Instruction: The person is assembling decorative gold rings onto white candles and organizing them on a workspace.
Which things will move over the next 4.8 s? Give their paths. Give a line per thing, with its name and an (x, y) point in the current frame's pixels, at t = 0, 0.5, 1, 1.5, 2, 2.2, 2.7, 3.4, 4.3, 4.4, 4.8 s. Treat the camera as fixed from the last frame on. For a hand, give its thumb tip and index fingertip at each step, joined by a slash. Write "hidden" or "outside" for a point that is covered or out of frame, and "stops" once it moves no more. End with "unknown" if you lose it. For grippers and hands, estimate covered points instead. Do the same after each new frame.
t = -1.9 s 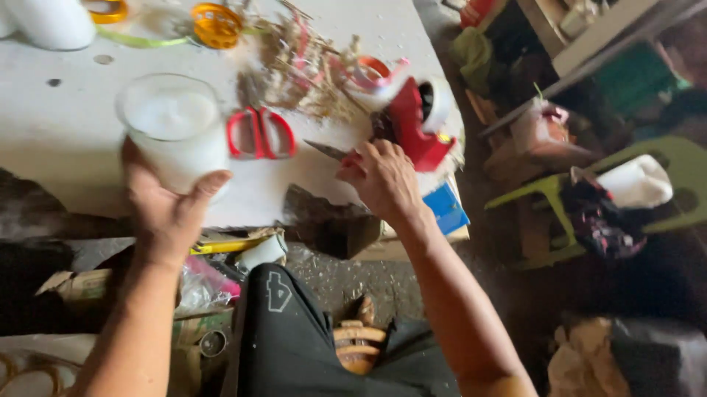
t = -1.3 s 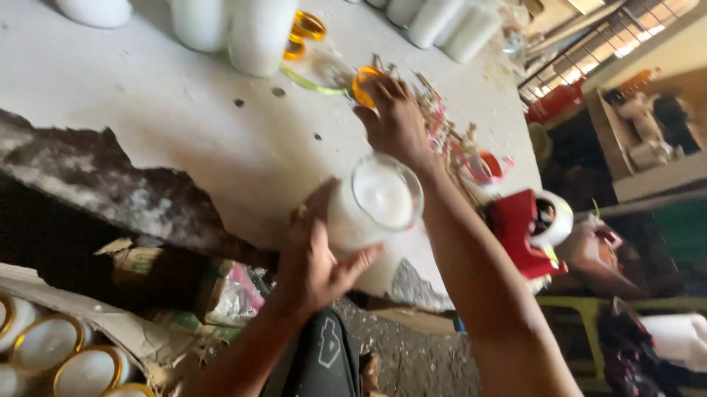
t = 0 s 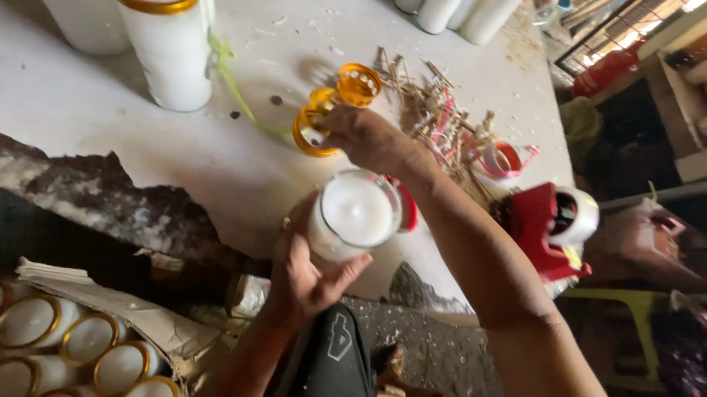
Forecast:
white candle in glass jar: (351, 218) (352, 224) (350, 219) (351, 221) (351, 221) (351, 221) (351, 221) (358, 210) (413, 276) stops
gold ring: hidden (351, 130) (383, 130) (455, 269) outside outside (388, 376) (394, 384) (464, 330) (459, 306) (526, 255)
gold ring: hidden hidden (382, 129) (454, 268) outside outside (299, 332) (296, 207) stops
left hand: (364, 258)/(317, 195) (368, 258)/(320, 202) (371, 256)/(317, 194) (389, 336)/(314, 286) outside/(393, 378) outside/(389, 391) (313, 336)/(299, 309) (368, 252)/(318, 199) (377, 302)/(363, 241) (380, 301)/(364, 242) (384, 305)/(369, 246)
right hand: (323, 141)/(309, 124) (334, 174)/(326, 153) (389, 147)/(409, 109) (456, 306)/(458, 301) outside outside outside/(387, 395) outside (444, 358)/(442, 347) (444, 339)/(433, 328) (409, 331)/(413, 329)

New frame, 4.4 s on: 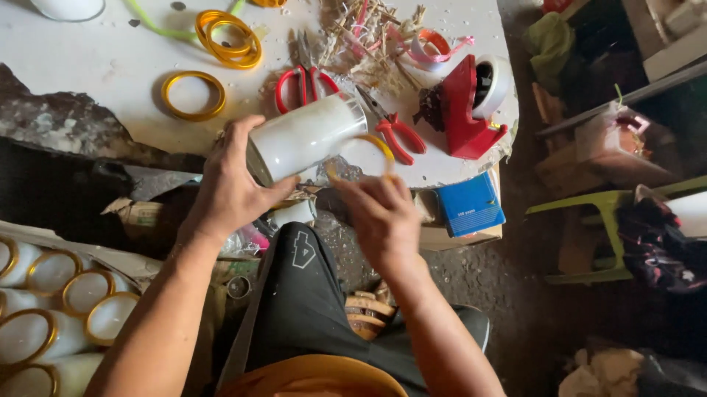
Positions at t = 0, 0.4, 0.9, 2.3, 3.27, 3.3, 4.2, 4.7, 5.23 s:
white candle in glass jar: (307, 138) (310, 136) (316, 138) (317, 131) (324, 132) (321, 129) (371, 93) (345, 96) (312, 140)
gold ring: (360, 161) (406, 93) (398, 104) (313, 124) (377, 104) (403, 90) (385, 49) (394, 89) (425, 94)
left hand: (297, 179)/(263, 117) (301, 182)/(269, 121) (303, 183)/(281, 126) (308, 171)/(281, 132) (310, 172)/(275, 116) (310, 172)/(276, 114) (394, 135)/(328, 24) (363, 134)/(304, 37) (307, 186)/(270, 136)
right hand: (350, 193)/(339, 186) (310, 185)/(318, 187) (401, 128)/(419, 132) (304, 184)/(298, 162) (374, 135)/(377, 123) (398, 117)/(406, 110) (398, 86)/(404, 77) (379, 130)/(392, 146) (403, 127)/(389, 121)

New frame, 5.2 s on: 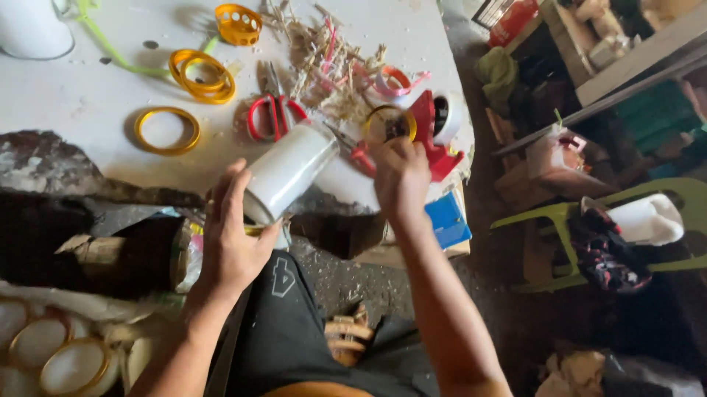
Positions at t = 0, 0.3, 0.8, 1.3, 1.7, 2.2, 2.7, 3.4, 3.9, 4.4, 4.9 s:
white candle in glass jar: (289, 172) (298, 174) (294, 175) (301, 167) (298, 179) (310, 172) (310, 181) (316, 198) (308, 194) (266, 215) (291, 159)
gold ring: (390, 128) (380, 116) (346, 130) (349, 141) (303, 167) (409, 121) (341, 184) (391, 135) (342, 159) (387, 179) (400, 175)
left hand: (284, 215)/(248, 169) (288, 219)/(245, 162) (292, 219)/(243, 161) (300, 223)/(247, 164) (292, 220)/(242, 167) (317, 209)/(261, 136) (306, 218)/(261, 157) (291, 236)/(285, 214) (280, 237)/(300, 221) (245, 257)/(248, 232) (334, 218)/(294, 159)
right hand: (373, 157)/(360, 151) (381, 154)/(374, 148) (330, 170)/(328, 172) (348, 175)/(337, 166) (316, 196)/(324, 192) (390, 174)/(378, 177) (323, 210)/(324, 211) (374, 169)/(374, 165) (345, 193)/(340, 195) (377, 205)/(374, 193) (398, 199)/(395, 194)

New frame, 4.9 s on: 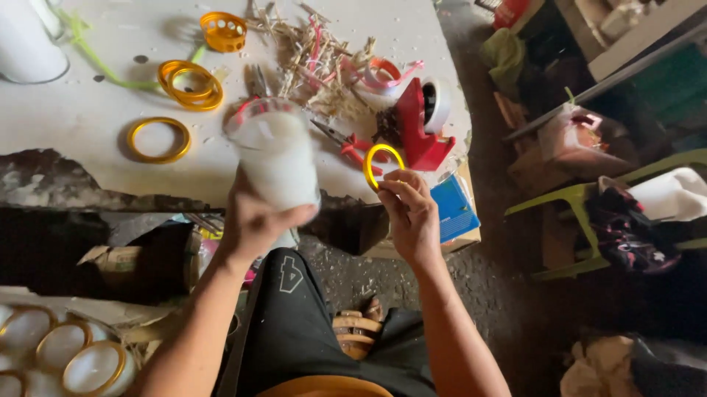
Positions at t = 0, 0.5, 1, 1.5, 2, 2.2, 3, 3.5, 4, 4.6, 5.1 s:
white candle in glass jar: (276, 160) (324, 147) (316, 150) (319, 156) stops
gold ring: (384, 168) (347, 107) (320, 123) (326, 124) (328, 123) (327, 122) (325, 128) stops
strip of clear tape: hidden hidden hidden hidden hidden hidden (447, 124) (474, 174) (464, 199) (452, 229) (352, 169)
left hand: (319, 214)/(278, 159) (342, 190)/(292, 114) (342, 163)/(316, 97) (328, 171)/(327, 104) (321, 167)/(293, 81) (323, 160)/(308, 89) (449, 201)/(448, 197) (423, 141)/(445, 163) (442, 149)/(446, 158) (424, 194)/(432, 193) (268, 149)/(278, 139)
right hand: (382, 192)/(380, 187) (355, 134)/(348, 133) (324, 147)/(323, 149) (339, 152)/(352, 112) (357, 147)/(364, 105) (350, 145)/(355, 103) (442, 135)/(457, 107) (463, 221)/(498, 195) (452, 293)/(479, 278) (465, 271)/(477, 259) (421, 202)/(431, 189)

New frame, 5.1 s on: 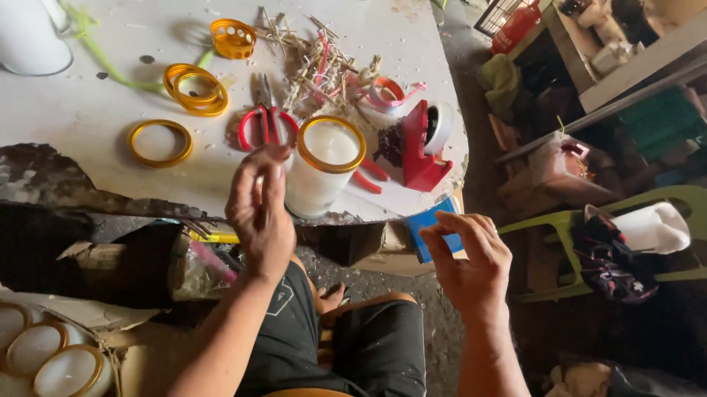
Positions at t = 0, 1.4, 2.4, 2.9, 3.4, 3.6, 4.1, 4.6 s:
white candle in glass jar: (323, 169) (331, 177) (331, 159) (344, 169) (342, 162) (341, 159) (316, 158) (342, 151)
gold ring: (331, 143) (340, 152) (336, 147) (359, 142) (349, 143) (345, 143) (329, 134) (352, 130)
strip of clear tape: (359, 193) (385, 171) (379, 201) hidden hidden hidden hidden hidden
left hand: (278, 168)/(288, 159) (346, 185)/(344, 120) (356, 189)/(323, 111) (352, 184)/(351, 105) (317, 121)/(329, 103) (347, 182)/(341, 115) (314, 189)/(274, 121) (299, 182)/(276, 131)
right hand: (424, 229)/(435, 218) (408, 166)/(415, 154) (396, 205)/(395, 208) unknown

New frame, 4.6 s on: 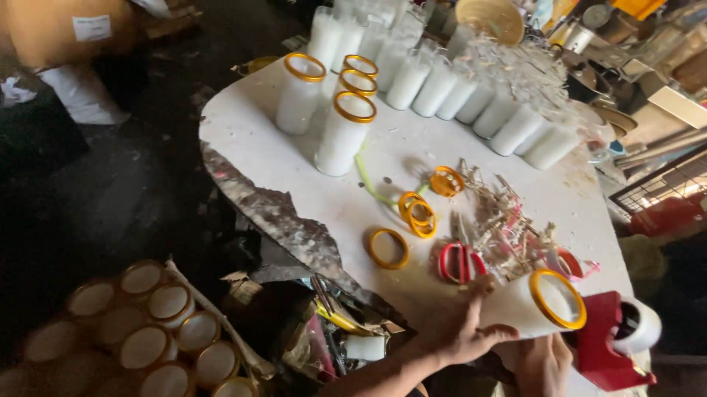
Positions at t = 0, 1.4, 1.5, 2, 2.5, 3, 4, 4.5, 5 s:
white candle in glass jar: (528, 307) (538, 301) (543, 299) (562, 322) (537, 314) (541, 284) (537, 311) stops
gold ring: (557, 299) (543, 291) (549, 290) (570, 314) (548, 301) (562, 261) (552, 298) stops
left hand: (518, 336)/(493, 276) (560, 330)/(536, 259) (564, 333)/(539, 261) (593, 360)/(571, 281) (569, 356)/(542, 282) (568, 323)/(556, 267) (566, 363)/(541, 287) (564, 362)/(540, 288) (561, 362)/(535, 286)
right hand: (531, 320)/(525, 315) (579, 289)/(570, 270) (581, 290)/(571, 271) (591, 313)/(552, 297) (549, 335)/(546, 319) (526, 343)/(530, 325) (531, 347)/(526, 330) stops

